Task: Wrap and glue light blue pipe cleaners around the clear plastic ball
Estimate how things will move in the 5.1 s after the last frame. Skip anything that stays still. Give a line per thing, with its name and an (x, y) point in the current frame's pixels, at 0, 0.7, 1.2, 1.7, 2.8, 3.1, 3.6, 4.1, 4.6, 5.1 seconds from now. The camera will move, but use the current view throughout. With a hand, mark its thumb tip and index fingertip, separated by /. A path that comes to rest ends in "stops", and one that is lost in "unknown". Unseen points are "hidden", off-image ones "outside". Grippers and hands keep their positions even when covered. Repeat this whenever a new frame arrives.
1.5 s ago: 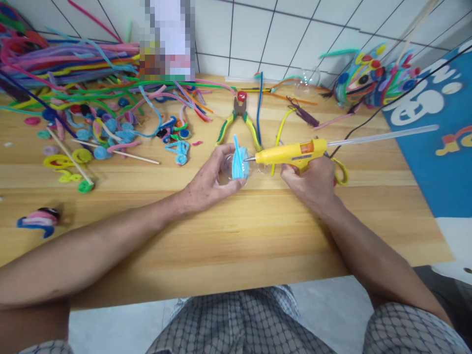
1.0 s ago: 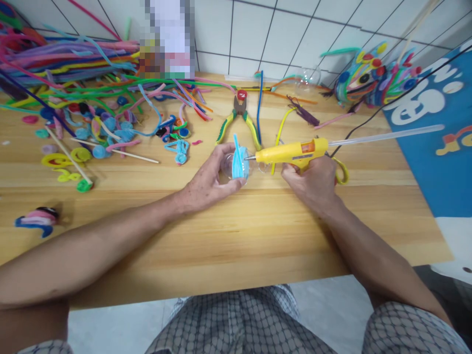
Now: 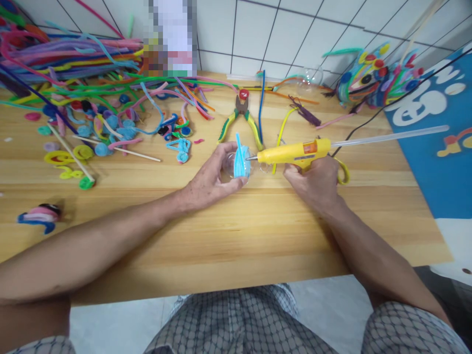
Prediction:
yellow hot glue gun: (301, 153) (302, 153) (319, 141) (380, 141) (371, 150) stops
left hand: (247, 182)/(242, 150) (247, 182)/(241, 151) (248, 183)/(243, 151) (249, 191)/(249, 156) (248, 187)/(251, 155) (249, 187)/(249, 156) stops
right hand: (289, 166)/(299, 171) (289, 166)/(298, 171) (290, 152)/(297, 158) (367, 147)/(366, 144) (237, 147)/(244, 149) (247, 153)/(257, 154) (248, 155)/(260, 158) (247, 156)/(260, 159) (243, 157)/(257, 159) (240, 159)/(255, 158)

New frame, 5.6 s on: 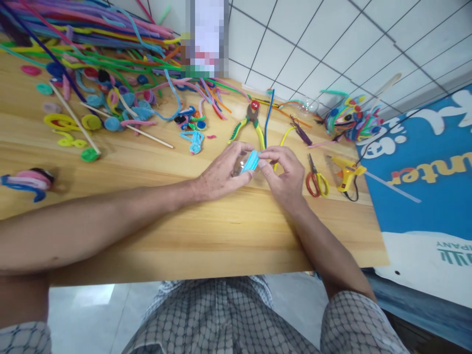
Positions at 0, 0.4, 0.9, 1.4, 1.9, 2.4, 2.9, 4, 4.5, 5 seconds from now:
left hand: (253, 173)/(255, 153) (251, 172)/(253, 151) (253, 172)/(253, 152) (248, 160)/(250, 153) (253, 164)/(250, 154) (245, 173)/(250, 156) (254, 187)/(257, 162) (261, 189)/(256, 175) (259, 190)/(254, 172) (255, 183)/(252, 149)
right hand: (259, 160)/(255, 159) (251, 177)/(252, 153) (249, 176)/(253, 155) (247, 179)/(251, 156) (249, 179)/(247, 158) (249, 181)/(247, 160) (252, 180)/(248, 161) (251, 182)/(250, 161) (251, 181)/(250, 159) (250, 177)/(246, 156)

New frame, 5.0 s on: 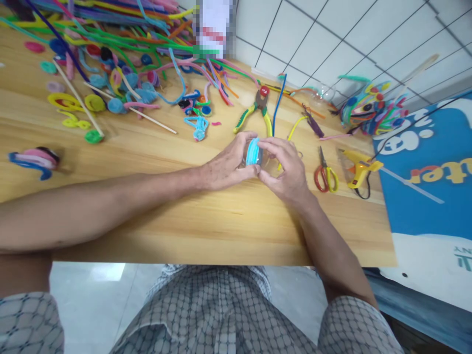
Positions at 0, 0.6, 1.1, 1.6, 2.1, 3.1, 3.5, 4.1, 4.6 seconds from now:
left hand: (260, 173)/(259, 138) (254, 167)/(261, 140) (256, 155)/(261, 140) (256, 155)/(262, 145) (257, 159)/(265, 141) (259, 160)/(267, 143) stops
right hand: (255, 167)/(252, 145) (252, 169)/(253, 147) (249, 172)/(251, 147) (249, 172)/(251, 148) (249, 173)/(252, 148) (251, 174)/(256, 144) (251, 173)/(256, 146) (253, 172)/(257, 148) (252, 174)/(267, 144)

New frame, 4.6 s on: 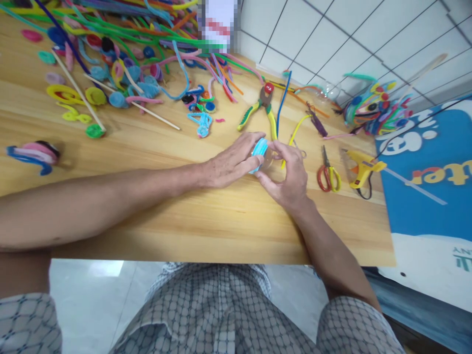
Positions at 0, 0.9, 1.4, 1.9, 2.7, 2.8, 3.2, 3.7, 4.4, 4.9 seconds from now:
right hand: (256, 172)/(274, 142) (256, 172)/(268, 145) (255, 170)/(263, 146) stops

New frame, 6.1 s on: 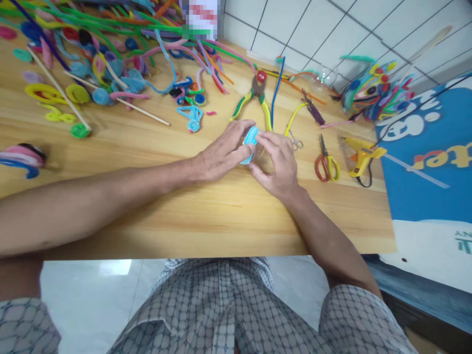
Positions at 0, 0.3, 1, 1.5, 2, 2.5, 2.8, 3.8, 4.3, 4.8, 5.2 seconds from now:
right hand: (248, 164)/(250, 138) (248, 164)/(249, 138) (247, 165)/(251, 138) (248, 164)/(250, 137) (247, 164)/(249, 137) (247, 164)/(250, 137) (247, 164)/(249, 137) (246, 166)/(252, 152) (247, 164)/(253, 153) (252, 162)/(256, 150) (258, 156)/(256, 156)

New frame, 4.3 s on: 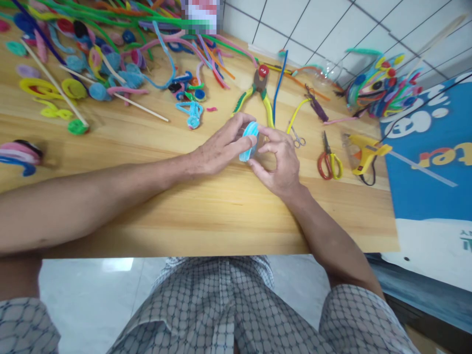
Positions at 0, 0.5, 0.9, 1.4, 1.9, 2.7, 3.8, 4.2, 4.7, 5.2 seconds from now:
right hand: (248, 162)/(254, 150) (253, 159)/(258, 147) (260, 153)/(258, 153) (271, 147)/(272, 142) (298, 134)/(294, 126) (244, 170)/(251, 131) (245, 167)/(251, 132) stops

